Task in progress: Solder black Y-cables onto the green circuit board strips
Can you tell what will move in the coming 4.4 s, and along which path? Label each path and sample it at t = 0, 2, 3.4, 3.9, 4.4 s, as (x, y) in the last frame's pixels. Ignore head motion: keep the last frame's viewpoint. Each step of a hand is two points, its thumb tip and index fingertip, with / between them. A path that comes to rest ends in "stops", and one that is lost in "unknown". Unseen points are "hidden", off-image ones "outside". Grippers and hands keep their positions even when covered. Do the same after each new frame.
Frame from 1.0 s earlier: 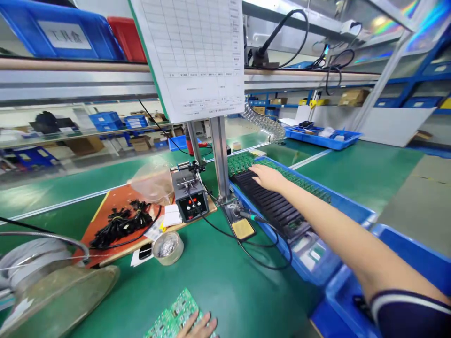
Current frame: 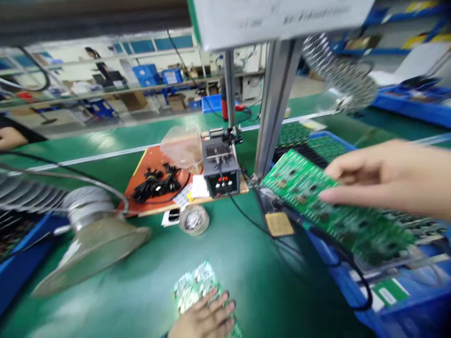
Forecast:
green circuit board strip: hidden (170, 337) (178, 318) stops
green circuit board strip: hidden (190, 322) (192, 313) stops
green circuit board strip: hidden (214, 321) (213, 309) stops
green circuit board strip: hidden (256, 305) (230, 278) (243, 291) (246, 292)
green circuit board strip: (337, 207) (285, 292) (267, 309) (281, 305) (274, 308)
right hand: (311, 198)/(326, 195) (271, 277)/(264, 259) unknown

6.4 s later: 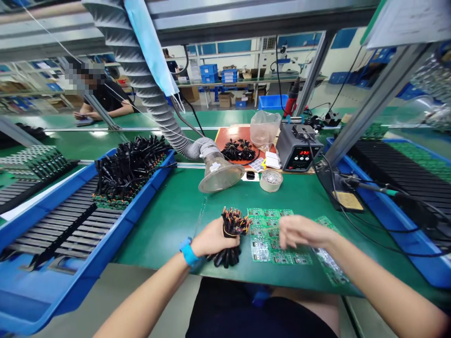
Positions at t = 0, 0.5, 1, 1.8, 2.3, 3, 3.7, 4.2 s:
green circuit board strip: (259, 235) (259, 235) (259, 235) (258, 233) (273, 248) stops
green circuit board strip: (278, 237) (278, 237) (278, 237) (275, 232) (290, 243) stops
green circuit board strip: (296, 238) (296, 238) (296, 238) (292, 229) (305, 238) stops
bundle of black Y-cables: (230, 237) (224, 236) (206, 204) stops
black Y-cable: hidden hidden hidden hidden (257, 236) (269, 240) (268, 234) (264, 240)
left hand: (241, 244)/(246, 224) (223, 234)/(234, 214) (211, 207)/(215, 189) (204, 199)/(205, 195) (262, 230)/(261, 226) (276, 250)/(270, 243) (273, 241)/(271, 242) (268, 219)/(263, 225)
right hand: (276, 219)/(277, 237) (277, 202)/(275, 212) unknown

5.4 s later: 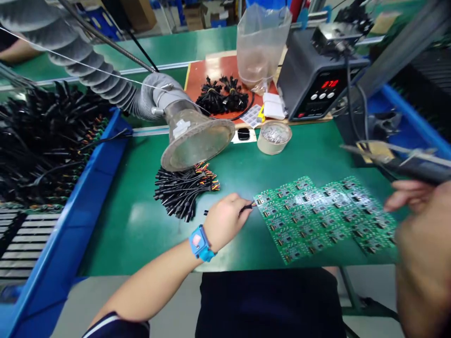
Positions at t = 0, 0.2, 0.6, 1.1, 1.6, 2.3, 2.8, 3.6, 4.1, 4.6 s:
green circuit board strip: (279, 226) (279, 226) (279, 226) (279, 226) (279, 226) (279, 226) (279, 226) (279, 226) (274, 224) (269, 224)
black soldering iron: hidden hidden (311, 243) (308, 242) (307, 241) (304, 238) (313, 236) (305, 230) (306, 220) hidden

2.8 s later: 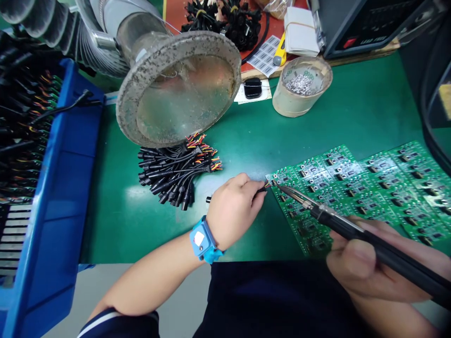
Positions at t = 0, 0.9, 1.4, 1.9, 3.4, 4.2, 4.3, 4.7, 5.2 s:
black soldering iron: (370, 241) (361, 234) (378, 225) hidden (360, 264) (355, 265) (354, 264) (354, 261) (361, 260)
left hand: (263, 193)/(264, 185) (264, 193)/(262, 186) (262, 195)/(261, 189) (260, 201)/(262, 194) stops
right hand: (339, 241)/(353, 224) (330, 226)/(328, 214) (354, 225)/(393, 210) unknown

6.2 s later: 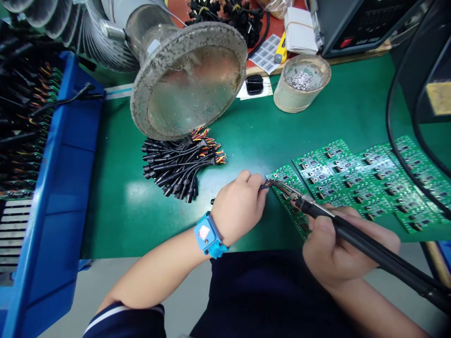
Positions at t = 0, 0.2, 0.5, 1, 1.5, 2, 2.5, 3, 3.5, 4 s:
green circuit board strip: (295, 204) (295, 204) (295, 204) (295, 204) (295, 204) (292, 208) (296, 213) stops
black Y-cable: (242, 192) (242, 193) (242, 193) (242, 192) (241, 193) (235, 197) (232, 204) stops
black Y-cable: hidden hidden hidden hidden hidden hidden (183, 154) (279, 239) (290, 248) (262, 219)
black soldering iron: (357, 237) (361, 237) (357, 234) (354, 233) (360, 230) (358, 223) (371, 220) (352, 223) (378, 233) (360, 234)
left hand: (265, 190)/(263, 187) (264, 190)/(263, 187) (263, 190)/(263, 186) (264, 190)/(263, 184) (264, 189)/(263, 184) (259, 195)/(254, 194) (183, 162)/(186, 152) (297, 228)/(288, 227) (305, 234)/(298, 227) (282, 225)/(278, 221)
right hand: (313, 218)/(346, 212) (315, 218)/(354, 213) (314, 216)/(344, 208) (312, 215)/(343, 209) (319, 216)/(355, 208) (313, 211)/(351, 204) (334, 220)/(379, 207) (304, 210)/(311, 185) (317, 228)/(333, 202) (304, 221)/(319, 202)

